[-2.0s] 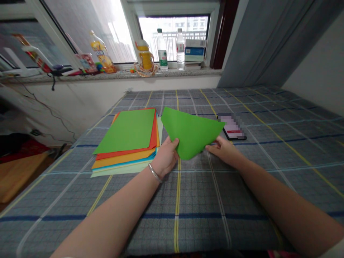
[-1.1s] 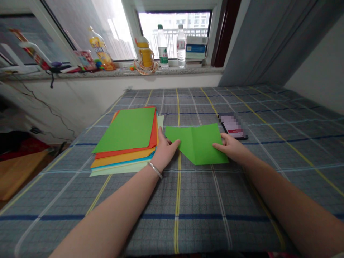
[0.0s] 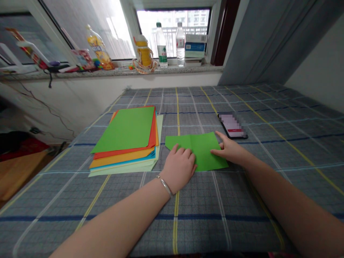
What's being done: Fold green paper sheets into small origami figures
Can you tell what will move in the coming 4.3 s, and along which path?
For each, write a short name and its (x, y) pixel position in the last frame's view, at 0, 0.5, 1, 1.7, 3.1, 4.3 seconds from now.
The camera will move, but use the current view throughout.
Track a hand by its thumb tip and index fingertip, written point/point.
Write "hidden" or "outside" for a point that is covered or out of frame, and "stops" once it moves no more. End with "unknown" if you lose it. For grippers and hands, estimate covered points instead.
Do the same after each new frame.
left hand: (197, 165)/(194, 159) (195, 152)/(195, 143) (197, 154)/(195, 140) (193, 168)/(196, 150) (192, 167)/(195, 148) (194, 160)/(193, 144)
right hand: (211, 152)/(215, 132) (211, 153)/(215, 132) (212, 153)/(215, 132) (212, 152)/(208, 143) (211, 156)/(207, 156) (202, 148)/(206, 148)

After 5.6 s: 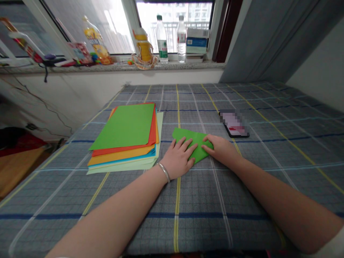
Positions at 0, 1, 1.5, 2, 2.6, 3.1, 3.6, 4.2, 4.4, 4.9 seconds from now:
left hand: (195, 159)/(197, 145) (198, 159)/(199, 145) (199, 160)/(199, 145) (198, 161)/(198, 145) (198, 161)/(199, 145) (198, 161)/(199, 144) (193, 168)/(193, 156) (199, 155)/(196, 153) (200, 153)/(197, 154) (202, 153)/(200, 155)
right hand: (203, 146)/(204, 142) (203, 149)/(203, 146) (202, 164)/(202, 163) (204, 162)/(204, 163) (221, 149)/(221, 152) (224, 147)/(226, 151) (213, 156)/(215, 152) (205, 152)/(204, 154) (206, 153)/(204, 154) (206, 155)/(206, 156)

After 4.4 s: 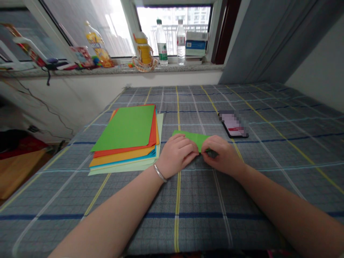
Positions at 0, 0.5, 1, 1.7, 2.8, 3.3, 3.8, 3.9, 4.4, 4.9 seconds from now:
green origami paper: (198, 140) (198, 140) (198, 142) (198, 144) (199, 136) (200, 141) (199, 138) (200, 138) (197, 153) (198, 153)
left hand: (199, 153)/(197, 154) (201, 153)/(200, 155) (196, 149)/(196, 152) (186, 139)/(185, 141) (179, 131)/(177, 134) (186, 141)/(187, 142) (184, 140)/(184, 142) (184, 140)/(185, 140) (183, 148)/(183, 139) (184, 150)/(184, 141)
right hand: (206, 153)/(203, 154) (206, 155)/(205, 156) (209, 153)/(208, 153) (215, 147)/(215, 147) (224, 139)/(224, 139) (211, 146)/(208, 137) (216, 138)/(213, 137) (217, 136)/(215, 132) (211, 145)/(208, 140) (211, 144)/(208, 139)

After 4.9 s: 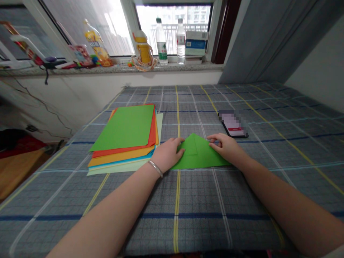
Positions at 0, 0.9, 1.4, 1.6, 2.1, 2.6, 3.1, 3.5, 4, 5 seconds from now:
left hand: (183, 150)/(183, 141) (195, 171)/(196, 154) (195, 170)/(195, 156) (195, 169)/(194, 156) (196, 166)/(195, 156) (192, 155)/(188, 155) (189, 151)/(186, 149) (188, 150)/(188, 145) (191, 150)/(196, 147) (193, 153)/(196, 142)
right hand: (211, 144)/(207, 139) (204, 170)/(199, 155) (205, 169)/(200, 158) (206, 169)/(201, 159) (206, 160)/(202, 160) (204, 155)/(206, 154) (202, 150)/(206, 147) (202, 150)/(206, 145) (203, 149)/(200, 149) (214, 153)/(207, 157)

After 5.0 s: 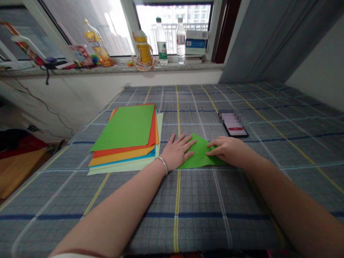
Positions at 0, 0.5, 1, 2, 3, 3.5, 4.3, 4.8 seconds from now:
green origami paper: (199, 153) (200, 153) (200, 153) (195, 153) (197, 153) (196, 152) (204, 142) (204, 140)
right hand: (214, 153)/(207, 156) (228, 151)/(221, 154) (233, 151)/(229, 154) (200, 152)/(206, 151) (218, 153)/(221, 149) (210, 149)/(211, 144) (211, 137)/(211, 136) (207, 143)/(200, 138)

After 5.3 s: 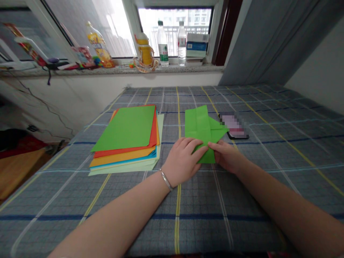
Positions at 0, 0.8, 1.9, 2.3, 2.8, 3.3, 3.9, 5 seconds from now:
green origami paper: (203, 131) (206, 139) (200, 153) (200, 155) (200, 154) (201, 153) (201, 148) (199, 147)
left hand: (201, 164)/(209, 149) (183, 140)/(191, 136) (184, 148)/(183, 139) (184, 150)/(185, 143) (198, 170)/(202, 155) (198, 171)/(201, 154) (198, 162)/(196, 159) (189, 149)/(187, 148)
right hand: (206, 144)/(199, 138) (213, 142)/(221, 122) (215, 145)/(214, 144) (214, 148)/(213, 145) (208, 157)/(203, 152) (208, 173)/(199, 153) (211, 160)/(208, 159) (208, 150)/(211, 149)

